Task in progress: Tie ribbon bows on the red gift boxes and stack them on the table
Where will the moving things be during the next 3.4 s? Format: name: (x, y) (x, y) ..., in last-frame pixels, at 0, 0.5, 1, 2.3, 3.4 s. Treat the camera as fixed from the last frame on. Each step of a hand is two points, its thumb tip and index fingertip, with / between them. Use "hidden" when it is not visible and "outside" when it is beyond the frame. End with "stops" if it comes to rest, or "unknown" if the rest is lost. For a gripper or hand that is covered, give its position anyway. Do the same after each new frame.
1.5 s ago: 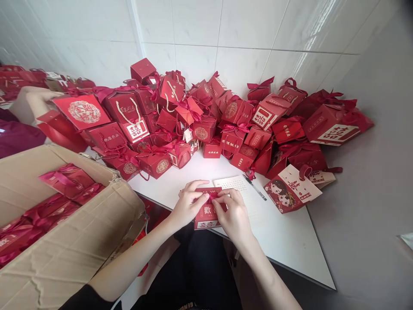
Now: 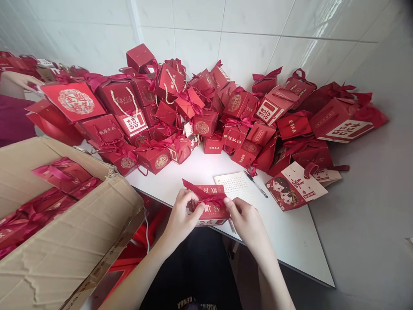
left hand: (202, 203)/(198, 208) (201, 200)/(197, 208) (196, 198)/(193, 207) (199, 195)/(189, 205) (201, 185)/(206, 184)
right hand: (226, 198)/(233, 217) (218, 196)/(225, 213) (223, 200)/(229, 210) (219, 205)/(229, 216) (193, 228)/(193, 231)

